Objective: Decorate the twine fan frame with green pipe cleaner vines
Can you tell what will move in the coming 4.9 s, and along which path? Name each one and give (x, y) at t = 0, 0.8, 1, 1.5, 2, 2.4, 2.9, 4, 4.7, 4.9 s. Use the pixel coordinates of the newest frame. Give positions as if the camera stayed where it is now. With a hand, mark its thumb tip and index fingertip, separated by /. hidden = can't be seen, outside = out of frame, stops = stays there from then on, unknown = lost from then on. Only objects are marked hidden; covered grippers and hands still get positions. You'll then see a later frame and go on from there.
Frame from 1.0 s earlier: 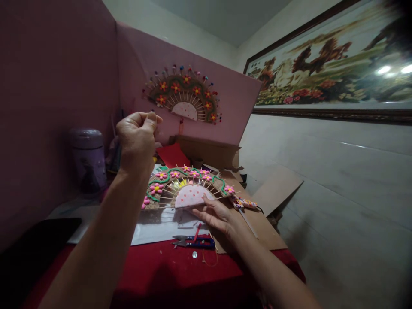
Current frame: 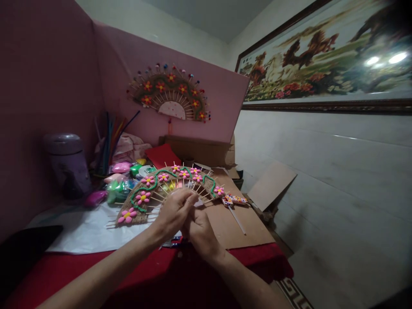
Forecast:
left hand: (198, 194)/(198, 204) (181, 204)/(184, 206) (183, 210)/(187, 216) (188, 216)/(193, 222) (188, 218)/(192, 224) (188, 214)/(188, 220) (179, 209)/(178, 210) (183, 212)/(182, 219) (186, 214)/(185, 222) (186, 215)/(185, 222)
right hand: (180, 211)/(182, 223) (198, 186)/(197, 191) (209, 186)/(205, 182) (209, 190)/(202, 184) (210, 189)/(203, 186) (219, 178)/(217, 177) (215, 176)/(213, 182) (214, 182)/(208, 177) stops

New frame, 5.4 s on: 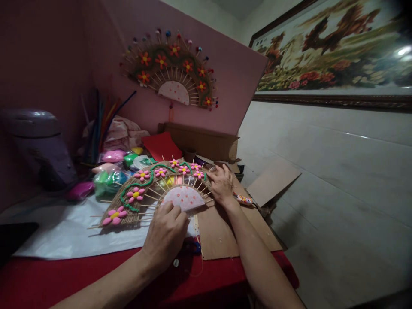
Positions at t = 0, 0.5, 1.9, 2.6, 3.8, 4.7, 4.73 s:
left hand: (186, 217)/(184, 225) (186, 218)/(184, 226) (188, 220)/(184, 229) (191, 201)/(189, 208) (201, 188)/(203, 182) stops
right hand: (212, 178)/(206, 173) (219, 179)/(211, 173) (207, 180)/(207, 183) (208, 181)/(207, 184) stops

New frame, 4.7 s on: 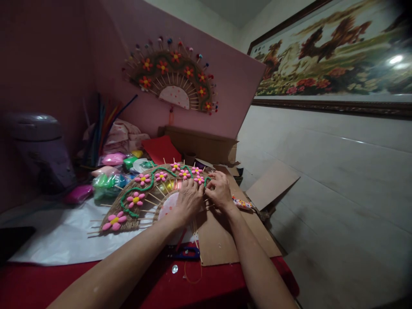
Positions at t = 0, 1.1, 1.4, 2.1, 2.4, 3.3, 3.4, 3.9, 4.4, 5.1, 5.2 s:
left hand: (200, 192)/(202, 186) (201, 192)/(202, 186) (205, 185)/(205, 177) (196, 212)/(185, 227) (198, 221)/(186, 238) (199, 226)/(189, 243) stops
right hand: (208, 188)/(207, 191) (228, 178)/(229, 182) (220, 180)/(220, 184) (212, 185)/(205, 183) (210, 188)/(203, 187) (211, 186)/(205, 185) (212, 185)/(205, 184) (212, 186)/(206, 186) (215, 185)/(208, 182) (211, 190)/(205, 179) (215, 188)/(209, 176)

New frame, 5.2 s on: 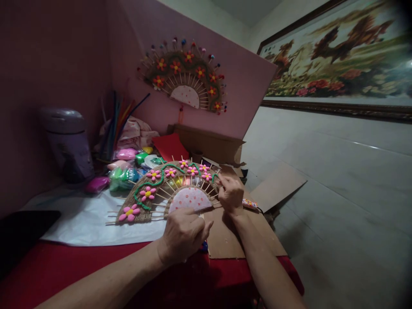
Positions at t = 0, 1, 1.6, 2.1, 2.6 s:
left hand: (210, 221)/(199, 235) (210, 222)/(199, 235) (195, 199)/(196, 209) (193, 208)/(203, 209) (197, 205)/(203, 206)
right hand: (223, 185)/(217, 173) (222, 184)/(217, 173) (215, 184)/(210, 178) (190, 223)/(185, 222) (203, 198)/(206, 209)

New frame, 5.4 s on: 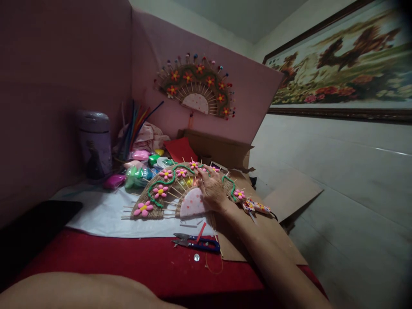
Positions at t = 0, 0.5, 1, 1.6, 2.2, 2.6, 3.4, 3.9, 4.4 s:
twine fan with pink flowers and green vine: (192, 185) (192, 185) (192, 185) (192, 185) (192, 185) (192, 185) (192, 184) (193, 178) (193, 175)
right hand: (200, 180)/(196, 168) (210, 175)/(209, 163) (230, 175)/(227, 169) (231, 175)/(227, 171) (226, 177)/(221, 175) (223, 178)/(218, 175) (219, 178)/(215, 177) (225, 176)/(221, 175) (245, 171)/(240, 169)

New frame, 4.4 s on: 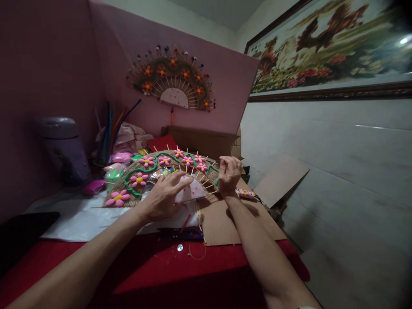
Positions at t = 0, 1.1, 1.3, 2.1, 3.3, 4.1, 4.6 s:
twine fan with pink flowers and green vine: (175, 172) (166, 162) (169, 161) (167, 158) (155, 151) (161, 156) (165, 164)
left hand: (175, 199)/(193, 180) (170, 182)/(178, 161) (172, 182)/(179, 161) (173, 180)/(178, 159) (163, 176)/(171, 157) (167, 181)/(174, 165) (164, 185)/(174, 167)
right hand: (224, 161)/(220, 160) (229, 164)/(225, 167) (224, 161)/(220, 159) (239, 155)/(236, 154) unknown

